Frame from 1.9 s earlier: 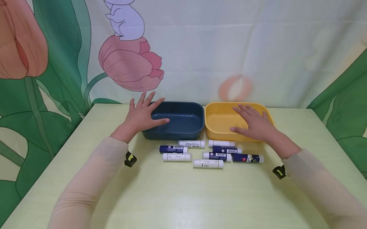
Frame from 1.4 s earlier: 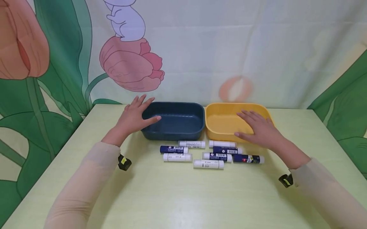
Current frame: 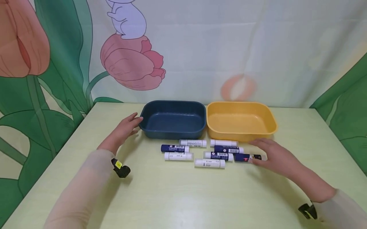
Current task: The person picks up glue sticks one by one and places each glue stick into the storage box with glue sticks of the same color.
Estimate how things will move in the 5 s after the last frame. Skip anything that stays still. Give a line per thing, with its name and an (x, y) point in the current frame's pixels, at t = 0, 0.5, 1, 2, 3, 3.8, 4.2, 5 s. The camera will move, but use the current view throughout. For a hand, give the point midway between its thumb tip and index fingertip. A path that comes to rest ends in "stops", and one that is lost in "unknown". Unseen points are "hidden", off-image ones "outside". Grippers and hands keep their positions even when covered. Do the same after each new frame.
dark blue glue stick: (247, 158) (249, 158) (247, 157) (245, 157) (253, 144) (240, 109) (232, 100) (219, 113)
right hand: (237, 148) (236, 154) (238, 154) (238, 155) (241, 143) (227, 110) (220, 103) (209, 113)

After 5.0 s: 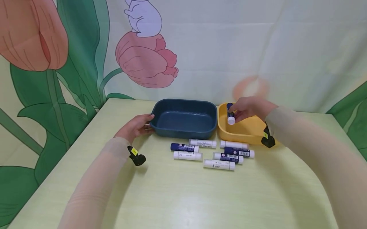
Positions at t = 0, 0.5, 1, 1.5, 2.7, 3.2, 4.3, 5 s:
dark blue glue stick: (231, 114) (224, 120) stops
dark blue glue stick: (239, 152) (239, 152) (239, 152) (239, 152) (239, 152) (235, 151) (240, 153) (250, 143)
right hand: (220, 113) (213, 121) (212, 124) (215, 124) (228, 141) (228, 147) (231, 150) (238, 142)

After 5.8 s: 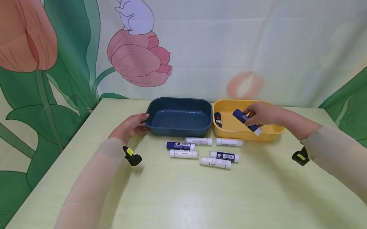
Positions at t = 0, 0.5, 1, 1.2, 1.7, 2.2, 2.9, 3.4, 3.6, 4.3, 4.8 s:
dark blue glue stick: (247, 122) (240, 111) (234, 103) (233, 101) (230, 107) (226, 117) (225, 120) stops
right hand: (234, 120) (227, 110) (222, 103) (222, 102) (218, 108) (215, 117) (214, 120) (214, 122) (214, 121) (222, 120) (212, 155)

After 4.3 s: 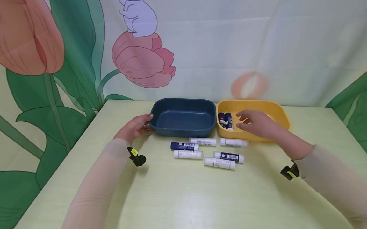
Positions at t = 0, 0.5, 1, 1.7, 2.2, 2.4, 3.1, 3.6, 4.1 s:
white glue stick: (220, 163) (220, 163) (216, 163) (217, 161) (218, 157) (219, 153) (220, 135) (213, 112) (208, 103)
right hand: (226, 121) (215, 156) (213, 159) (213, 156) (214, 154) (214, 151) (212, 135) (204, 113) (200, 106)

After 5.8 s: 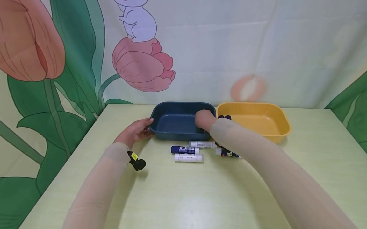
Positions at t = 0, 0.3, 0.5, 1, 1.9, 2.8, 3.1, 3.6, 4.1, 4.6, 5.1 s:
dark blue glue stick with white ends: (228, 153) (228, 153) (228, 153) (228, 153) (232, 152) (227, 152) (227, 152) (236, 147) (242, 130) (247, 112) (242, 111)
right hand: (195, 122) (196, 118) (194, 116) (204, 123) (221, 147) (219, 148) (219, 148) (225, 146) (233, 130) (234, 114) (229, 112)

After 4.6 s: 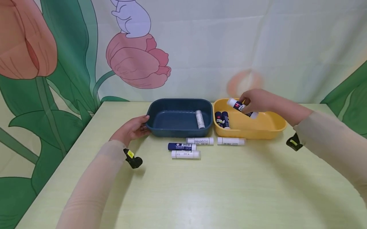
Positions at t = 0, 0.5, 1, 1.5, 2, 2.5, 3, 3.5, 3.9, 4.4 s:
dark blue glue stick with white ends: (243, 108) (238, 108) (235, 119) stops
white glue stick: (231, 141) (231, 141) (231, 141) (231, 141) (231, 141) (231, 141) (231, 141) (228, 142) (225, 145) (223, 145)
right hand: (230, 110) (226, 108) (223, 119) (222, 122) (225, 118) (226, 123) (221, 140) stops

